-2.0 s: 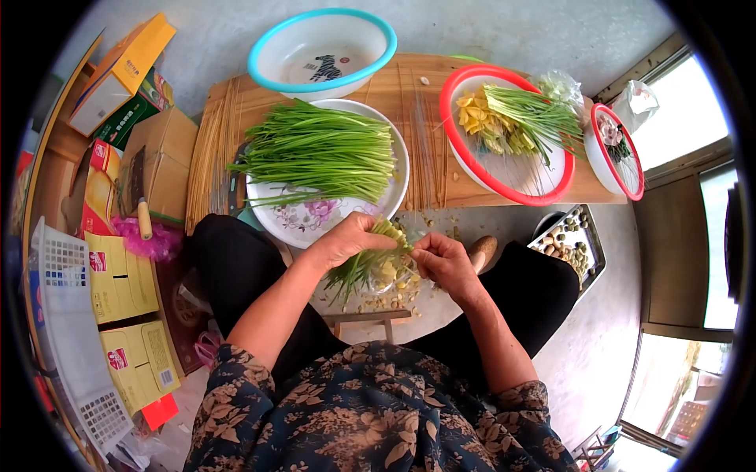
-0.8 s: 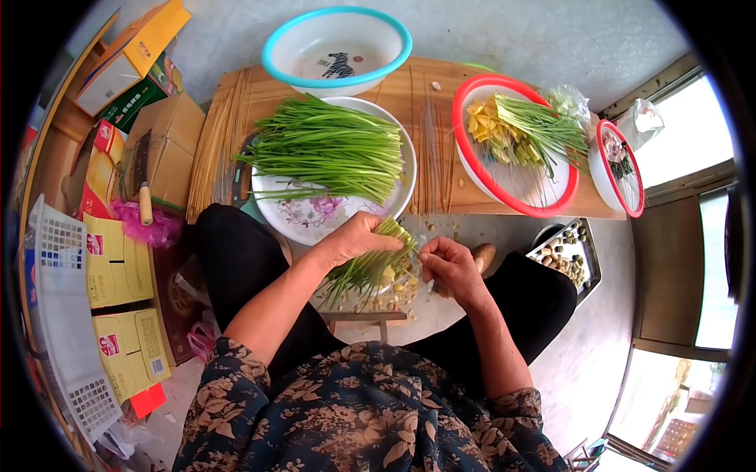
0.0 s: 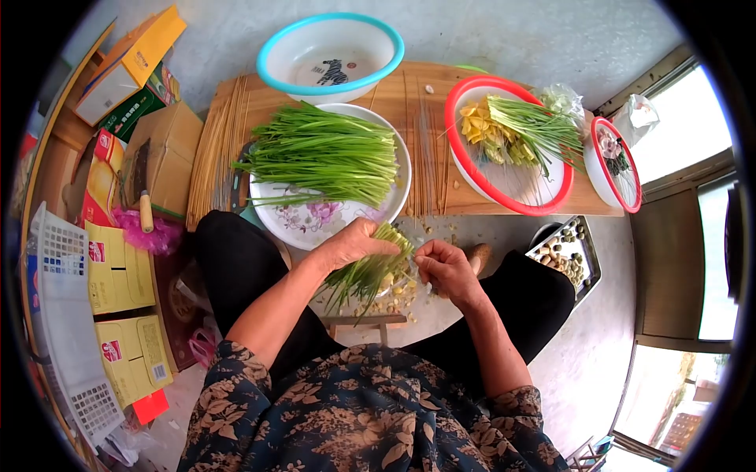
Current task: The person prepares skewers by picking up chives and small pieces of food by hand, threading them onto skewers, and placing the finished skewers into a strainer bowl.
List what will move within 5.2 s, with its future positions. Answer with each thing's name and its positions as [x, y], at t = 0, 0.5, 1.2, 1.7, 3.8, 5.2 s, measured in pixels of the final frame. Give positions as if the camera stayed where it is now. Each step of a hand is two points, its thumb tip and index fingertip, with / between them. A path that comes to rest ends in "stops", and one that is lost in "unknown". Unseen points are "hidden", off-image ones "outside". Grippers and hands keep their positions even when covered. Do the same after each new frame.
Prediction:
skewer of green chives: [378, 261] [405, 244] [416, 233] [415, 230] hidden [401, 228]
few chive stalks: hidden hidden [363, 179] [366, 156] [351, 211] [361, 205]
left hand: [398, 250]/[400, 244] [369, 203]/[375, 196] [368, 192]/[373, 184] [372, 163]/[373, 158] [367, 186]/[367, 186] [381, 200]/[378, 198]
right hand: [418, 257]/[418, 260] [431, 256]/[431, 261] [441, 246]/[441, 251] [441, 244]/[441, 248] unknown

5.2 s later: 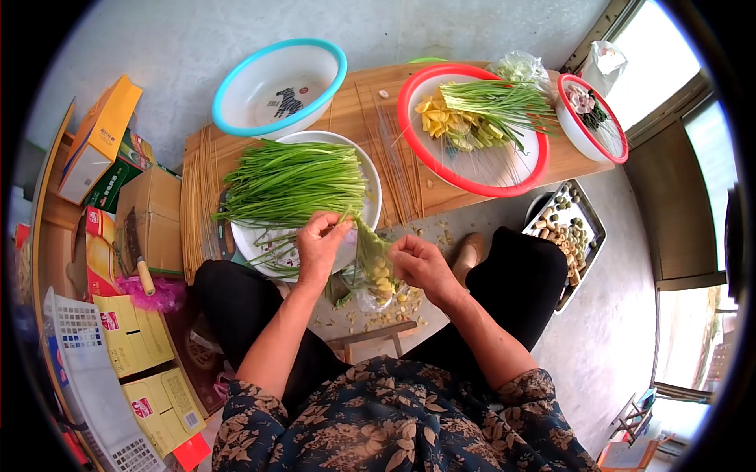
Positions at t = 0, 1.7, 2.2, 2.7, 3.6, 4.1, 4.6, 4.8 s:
left hand: [348, 222]/[346, 220] [332, 212]/[332, 211] unknown

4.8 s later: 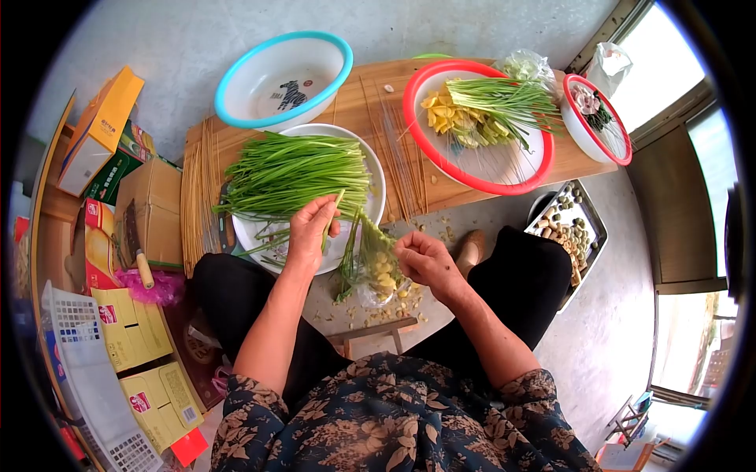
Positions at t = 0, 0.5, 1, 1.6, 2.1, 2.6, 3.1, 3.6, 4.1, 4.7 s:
skewer of green chives: [373, 242] [374, 243] [374, 243] [374, 243] [373, 243] [373, 244] [374, 245] [360, 246] [361, 255] [379, 278]
few chive stalks: [327, 229] [327, 230] [327, 230] [326, 239] [326, 240] [326, 241] [326, 242] [348, 236] hidden hidden
left hand: [332, 204]/[338, 199] [332, 204]/[340, 200] [332, 204]/[341, 200] [335, 204]/[342, 202] [334, 203]/[342, 203] [335, 203]/[343, 205] [338, 205]/[346, 206] [345, 214]/[351, 217] [360, 239]/[365, 234] [396, 262]/[398, 248]
right hand: [398, 250]/[399, 254] [396, 251]/[398, 254] [397, 252]/[398, 254] [398, 253]/[400, 256] [397, 252]/[399, 256] [398, 253]/[400, 258] [400, 254]/[401, 259] [397, 254]/[400, 258] [412, 258]/[411, 261] [432, 259]/[432, 263]

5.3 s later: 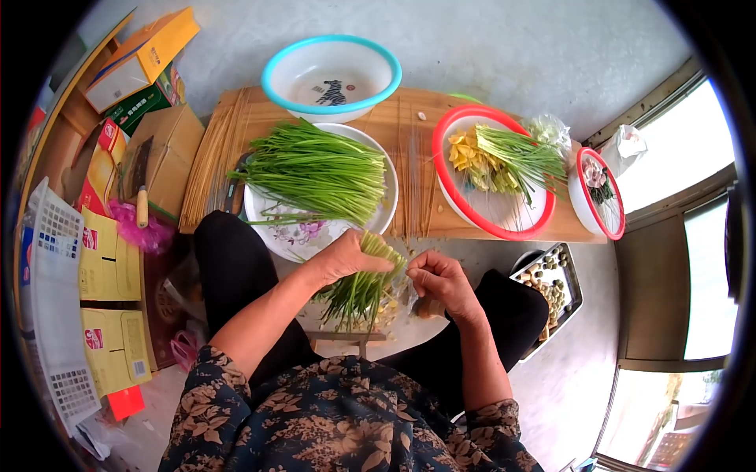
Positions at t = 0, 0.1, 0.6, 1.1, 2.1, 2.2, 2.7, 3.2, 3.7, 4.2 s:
skewer of green chives: [369, 275] [367, 276] [367, 268] [486, 202] [523, 156] stops
thin skewer: hidden hidden hidden hidden hidden hidden hidden hidden [413, 186] [356, 247]
left hand: [390, 264]/[387, 259] [388, 263]/[384, 259] [386, 265]/[393, 254] [376, 233]/[384, 211] [373, 237]/[380, 227] [374, 240]/[381, 230] [345, 206]/[353, 196] [344, 200]/[350, 193] [346, 196]/[352, 192] [338, 176]/[346, 174]
right hand: [412, 272]/[412, 275] [410, 271]/[409, 274] [421, 283]/[416, 282] [554, 250]/[552, 263] [484, 155]/[485, 156] [484, 157]/[486, 158] [422, 224]/[427, 225] [415, 215]/[419, 221] [410, 218]/[414, 222] [365, 278]/[371, 276]

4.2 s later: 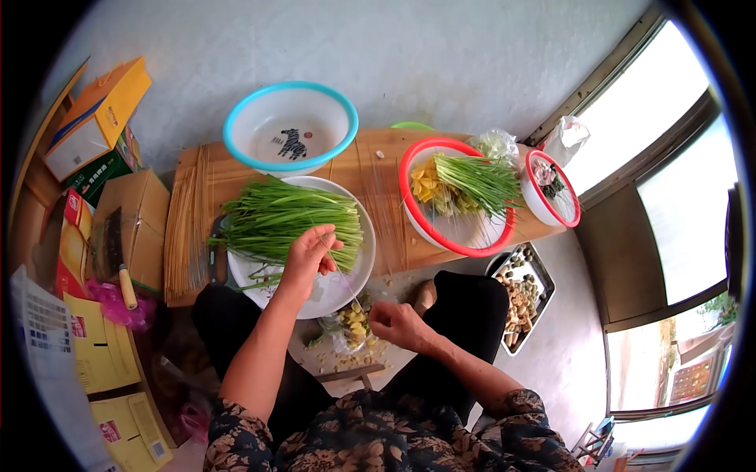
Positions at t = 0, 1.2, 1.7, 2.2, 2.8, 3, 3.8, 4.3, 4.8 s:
thin skewer: [358, 297] [377, 268] [382, 259] [380, 261] [382, 261] [384, 261] [359, 269] stops
handful of green chives: hidden [307, 206] [307, 206] [305, 207] [303, 184] [328, 251] [320, 289] stops
left hand: [331, 236]/[335, 232] [335, 220]/[342, 206] [337, 216]/[342, 202] [337, 226]/[335, 215] [341, 155]/[341, 152] [355, 197]/[360, 204] [336, 248]/[339, 249] [332, 244]/[337, 247] [334, 248]/[333, 245]
right hand: [373, 322]/[377, 320] [389, 268]/[383, 272] [394, 264]/[386, 266] [391, 265]/[384, 267] [393, 265]/[388, 268] [397, 266]/[391, 267] [378, 287]/[368, 278] stops

